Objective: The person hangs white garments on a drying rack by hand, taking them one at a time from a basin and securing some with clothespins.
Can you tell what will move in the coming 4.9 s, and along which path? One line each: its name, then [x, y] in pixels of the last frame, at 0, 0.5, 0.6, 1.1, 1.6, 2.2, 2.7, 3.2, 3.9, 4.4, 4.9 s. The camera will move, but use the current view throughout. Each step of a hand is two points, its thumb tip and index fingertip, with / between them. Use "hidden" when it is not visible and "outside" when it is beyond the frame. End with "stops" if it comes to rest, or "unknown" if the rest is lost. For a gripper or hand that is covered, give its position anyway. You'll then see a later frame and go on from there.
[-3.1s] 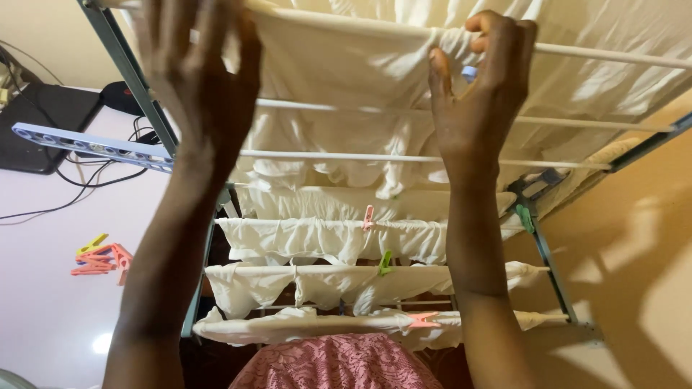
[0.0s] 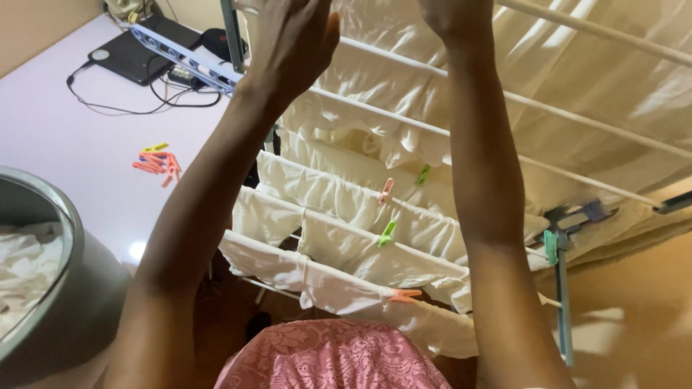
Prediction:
white garment: hidden [372, 67] [368, 67] [313, 124] stops
pile of white laundry: [24, 270] [24, 270] [24, 270] [24, 270] [24, 270] outside outside outside outside outside outside

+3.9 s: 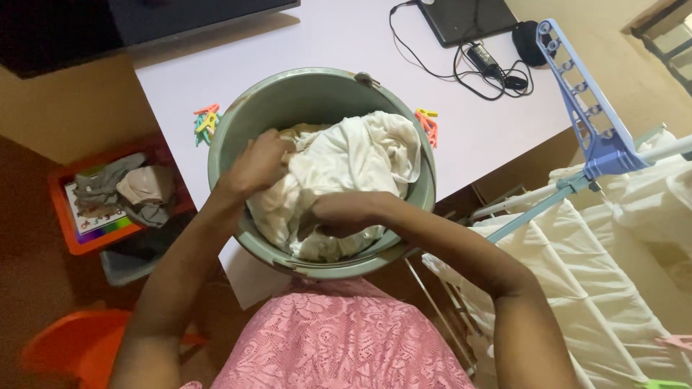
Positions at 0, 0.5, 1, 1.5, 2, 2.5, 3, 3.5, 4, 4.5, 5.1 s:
pile of white laundry: [335, 178] [327, 178] [332, 172] [334, 177] [338, 167] [340, 165] [340, 166] [342, 166] [338, 184] [338, 171] [336, 209]
left hand: [283, 166]/[291, 153] [273, 125]/[285, 119] [275, 129]/[285, 123] [293, 184]/[307, 172] [272, 173]/[269, 170] [282, 165]/[282, 154] [272, 161]/[286, 135] [274, 160]/[279, 151] [280, 121]/[274, 133] [287, 127]/[277, 129] [287, 132]/[286, 110]
right hand: [318, 231]/[296, 237] [333, 171]/[331, 167] [304, 203]/[291, 192] [332, 165]/[334, 166] [280, 189]/[274, 171] [289, 203]/[287, 199] [296, 198]/[289, 189] [281, 201]/[277, 197] [294, 182]/[287, 169] [297, 193]/[288, 181] [331, 129]/[333, 102]

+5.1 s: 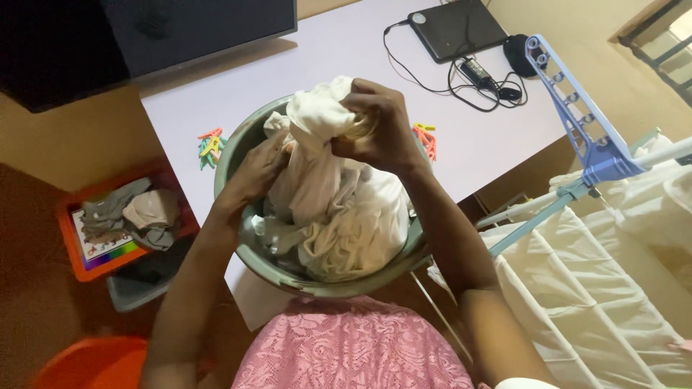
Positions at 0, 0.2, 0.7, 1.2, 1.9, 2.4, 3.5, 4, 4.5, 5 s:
white garment: [316, 140] [343, 122] [299, 169] [297, 168] [389, 112] [357, 76] outside outside outside outside
left hand: [292, 145]/[290, 125] [285, 151]/[296, 136] [260, 132]/[270, 137] [270, 124]/[267, 102] [344, 192]/[348, 158] [294, 80]/[306, 73] outside outside outside outside
right hand: [335, 141]/[335, 115] [380, 104]/[387, 63] [341, 192]/[335, 141] [327, 195]/[319, 154] [460, 78]/[455, 60] [433, 81]/[440, 49] outside outside outside outside

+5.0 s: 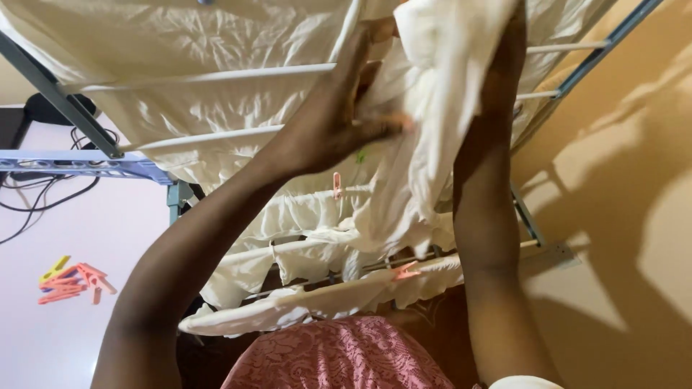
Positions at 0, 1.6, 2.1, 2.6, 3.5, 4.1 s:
white garment: [432, 108] [369, 45] [379, 44] [362, 53] [371, 46] [615, 15]
right hand: [489, 3]/outside outside outside [350, 78]/[387, 27] [397, 140]/[390, 116] outside

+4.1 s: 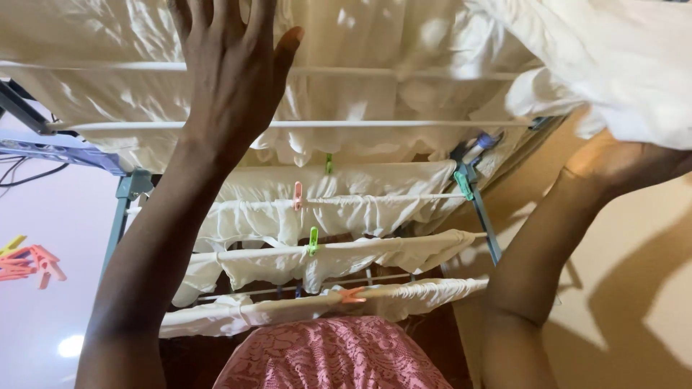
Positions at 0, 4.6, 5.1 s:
white garment: [600, 65] [424, 66] [371, 69]
left hand: [299, 34]/outside [319, 14]/[307, 41] unknown
right hand: [684, 111]/outside outside outside

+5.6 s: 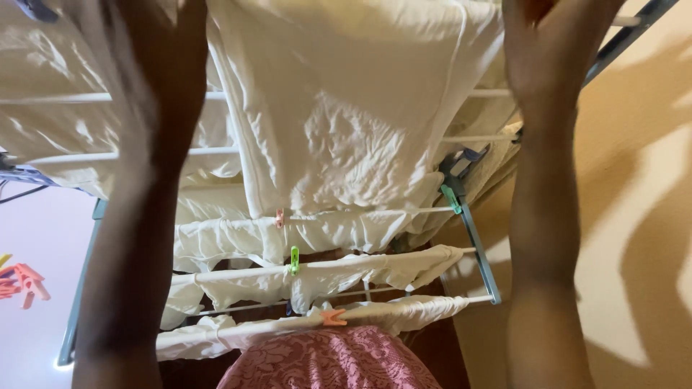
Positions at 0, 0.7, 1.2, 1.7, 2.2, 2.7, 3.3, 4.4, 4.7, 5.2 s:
white garment: [351, 97] [339, 83] [324, 102] [341, 81] [342, 67] [340, 74] [339, 80] [352, 77] [364, 87] [348, 88]
left hand: outside [316, 151]/[295, 116] [225, 98]/[212, 60] [322, 165]/[309, 121] [295, 129]/[276, 106] [285, 131]/[278, 113] [231, 46]/[203, 33] [252, 82]/[230, 71] [252, 91]/[251, 98] [226, 118]/[212, 120]

